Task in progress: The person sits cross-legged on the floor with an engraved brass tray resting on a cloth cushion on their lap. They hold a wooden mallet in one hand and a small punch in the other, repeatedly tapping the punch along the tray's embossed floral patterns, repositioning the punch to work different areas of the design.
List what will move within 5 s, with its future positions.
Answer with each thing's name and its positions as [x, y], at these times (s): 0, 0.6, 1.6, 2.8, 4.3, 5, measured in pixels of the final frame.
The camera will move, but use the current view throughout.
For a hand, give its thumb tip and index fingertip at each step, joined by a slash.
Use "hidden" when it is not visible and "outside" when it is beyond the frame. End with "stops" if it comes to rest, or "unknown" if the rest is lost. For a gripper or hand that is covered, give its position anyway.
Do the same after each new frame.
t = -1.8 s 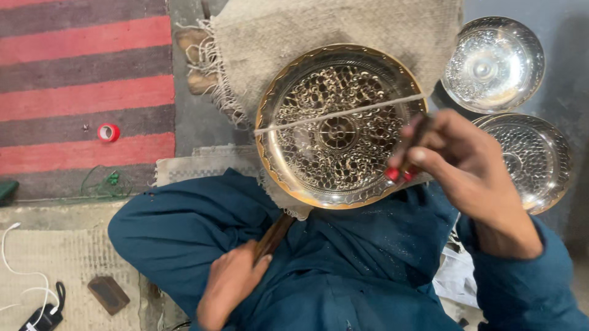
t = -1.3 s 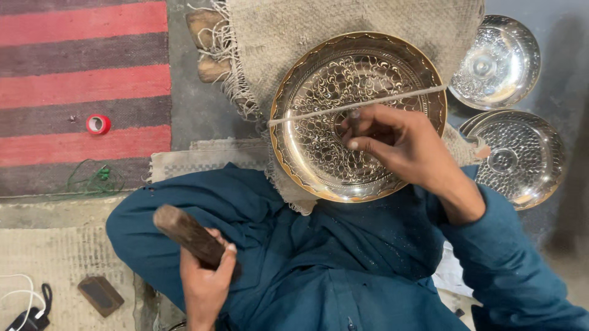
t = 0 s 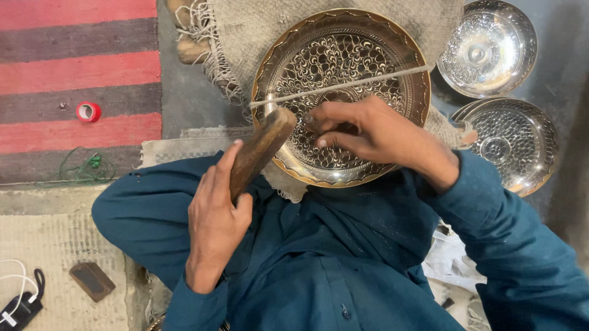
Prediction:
wooden mallet stick: [250, 162] [243, 156] [243, 152] [240, 140] [240, 130] [240, 123]
small metal punch: [313, 131] [317, 128] [318, 128] [318, 121] [335, 111] [337, 110]
left hand: [243, 192]/[233, 139] [240, 177]/[228, 121] [238, 171]/[229, 115] [240, 171]/[224, 112] [238, 166]/[231, 103] [230, 141]/[250, 83]
right hand: [322, 144]/[311, 121] [320, 144]/[311, 125] [322, 145]/[310, 127] [325, 139]/[316, 116] [336, 130]/[336, 107] [334, 128]/[332, 100]

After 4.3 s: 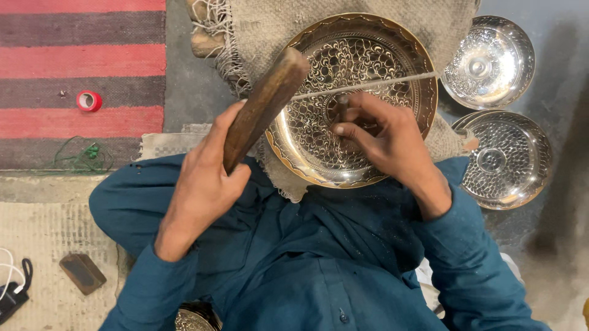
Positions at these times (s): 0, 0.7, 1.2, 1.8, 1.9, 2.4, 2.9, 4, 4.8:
wooden mallet stick: [247, 125] [248, 117] [262, 105] [253, 115] [257, 106] [248, 111] [262, 97] [235, 133] [228, 218]
small metal punch: [341, 112] [342, 112] [341, 112] [340, 118] [340, 113] [341, 113] [346, 104] [425, 90] [478, 131]
left hand: [242, 162]/[240, 97] [236, 136]/[260, 78] [244, 134]/[259, 74] [242, 135]/[255, 70] [235, 131]/[258, 74] [234, 127]/[254, 70] [240, 133]/[254, 63] [222, 170]/[223, 111] [228, 244]/[225, 207]
right hand: [340, 131]/[342, 108] [339, 129]/[338, 101] [339, 130]/[338, 106] [339, 130]/[337, 106] [338, 130]/[336, 104] [339, 130]/[338, 106] [341, 123]/[341, 101] [408, 97]/[418, 88] [468, 127]/[485, 120]

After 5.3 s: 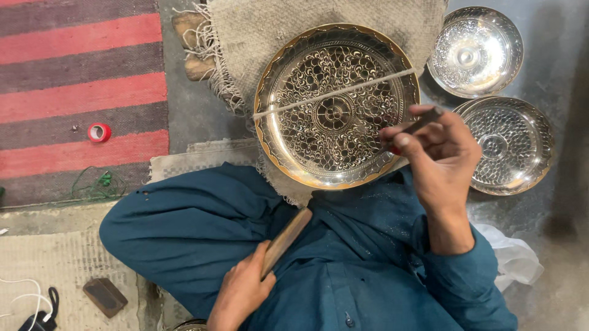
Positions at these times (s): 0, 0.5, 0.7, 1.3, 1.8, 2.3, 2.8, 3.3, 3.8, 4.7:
wooden mallet stick: [276, 250] [283, 258] [281, 255] [279, 254] [275, 255] [246, 202] [277, 124] [292, 96] [256, 84] [276, 83]
small metal punch: [414, 127] [401, 130] [399, 126] [404, 111] [407, 121] [367, 124] [366, 127] [364, 128] [365, 125] [366, 123]
left hand: [272, 275]/[268, 238] [277, 280]/[276, 246] [273, 279]/[274, 244] [269, 281]/[269, 242] [261, 282]/[265, 244] [248, 233]/[244, 196] [249, 150]/[264, 105] [262, 109]/[309, 60] [253, 89]/[303, 53] [261, 89]/[306, 51]
right hand: [402, 135]/[416, 109] [388, 137]/[397, 117] [387, 131]/[396, 113] [388, 117]/[398, 104] [389, 130]/[396, 112] [358, 135]/[368, 118] [356, 135]/[368, 125] [355, 138]/[367, 123] [353, 135]/[364, 116] [354, 132]/[368, 114]

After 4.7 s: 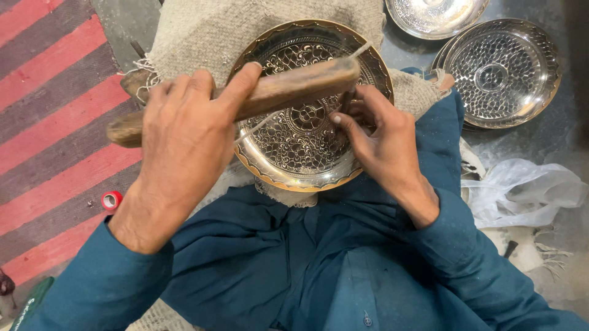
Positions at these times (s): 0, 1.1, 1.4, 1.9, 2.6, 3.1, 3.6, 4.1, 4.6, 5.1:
wooden mallet stick: [237, 102] [242, 103] [257, 85] [238, 104] [248, 117] [234, 124] [243, 123] [259, 104] [237, 123] [256, 104]
small metal punch: [344, 104] [342, 110] [340, 108] [340, 111] [342, 113] [342, 112] [338, 112] [337, 113] stops
left hand: [227, 112]/[252, 61] [227, 122]/[250, 60] [224, 120]/[247, 61] [225, 117]/[243, 57] [238, 160]/[233, 96] [221, 145]/[239, 81] [232, 141]/[248, 80] [224, 136]/[247, 82] [222, 134]/[246, 81] [228, 140]/[241, 80]
right hand: [335, 117]/[342, 95] [336, 119]/[345, 94] [336, 120]/[343, 96] [336, 121]/[342, 93] [337, 129]/[335, 108] [336, 126]/[342, 102] [334, 126]/[338, 98] [332, 127]/[336, 103] stops

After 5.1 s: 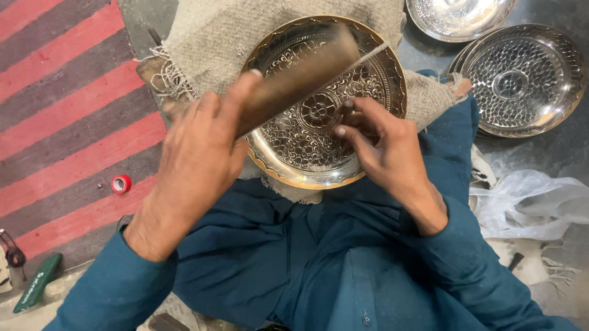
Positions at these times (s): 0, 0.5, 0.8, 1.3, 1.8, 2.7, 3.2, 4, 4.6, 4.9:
wooden mallet stick: [265, 99] [258, 106] [250, 116] [263, 86] [239, 106] [315, 258] stops
small metal punch: [345, 116] [343, 117] [343, 119] [347, 112] [364, 105] [405, 20] outside outside [466, 21] [375, 34]
engraved brass tray: [321, 104] [321, 104] [321, 104] [321, 104] [321, 104] [321, 104] [324, 96] [331, 91] [327, 92] [326, 90]
beige cord: [350, 68] [350, 68] [350, 68] [350, 68] [350, 68] [318, 80] [316, 65] [329, 73] [346, 119] [346, 119]
left hand: [237, 133]/[252, 74] [231, 125]/[254, 69] [233, 133]/[251, 71] [245, 132]/[249, 57] [217, 124]/[241, 70] [305, 202]/[299, 204] [272, 151]/[263, 147] [246, 131]/[249, 132] [251, 120]/[236, 97] [266, 139]/[246, 118]
right hand: [340, 130]/[344, 105] [339, 132]/[343, 109] [340, 130]/[343, 102] [342, 126]/[349, 99] [358, 113]/[361, 97] [403, 41]/[393, 21] [404, 19]/[402, 1] [414, 15]/outside [458, 38]/[446, 30] [374, 56]/[366, 42]

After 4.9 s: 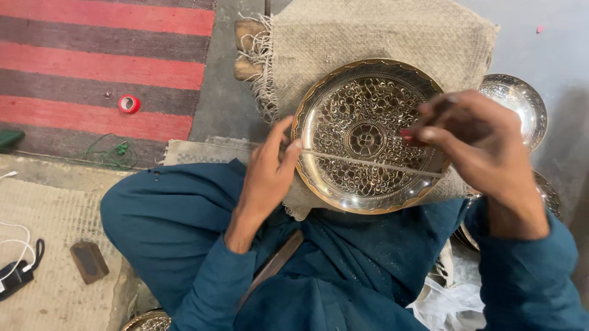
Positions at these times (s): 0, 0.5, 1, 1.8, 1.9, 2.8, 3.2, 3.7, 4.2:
wooden mallet stick: [271, 268] [271, 268] [245, 274] [244, 125] [249, 136] [238, 113] [251, 121] [242, 115] [246, 126]
small metal punch: [434, 118] [319, 111] [325, 110] [319, 113] stops
left hand: [298, 145]/[292, 119] [272, 194]/[270, 182] [235, 287]/[236, 267] [244, 157]/[229, 100] [238, 157]/[242, 109] [240, 152]/[223, 96] [238, 154]/[239, 100] [241, 148]/[231, 91] [232, 152]/[239, 103]
right hand: [424, 133]/[426, 119] [325, 129]/[315, 112] [327, 129]/[326, 119] [326, 127]/[316, 118] [325, 129]/[318, 121] [325, 129]/[327, 123] [325, 127]/[325, 120] [326, 125]/[323, 119] [325, 125]/[318, 116]

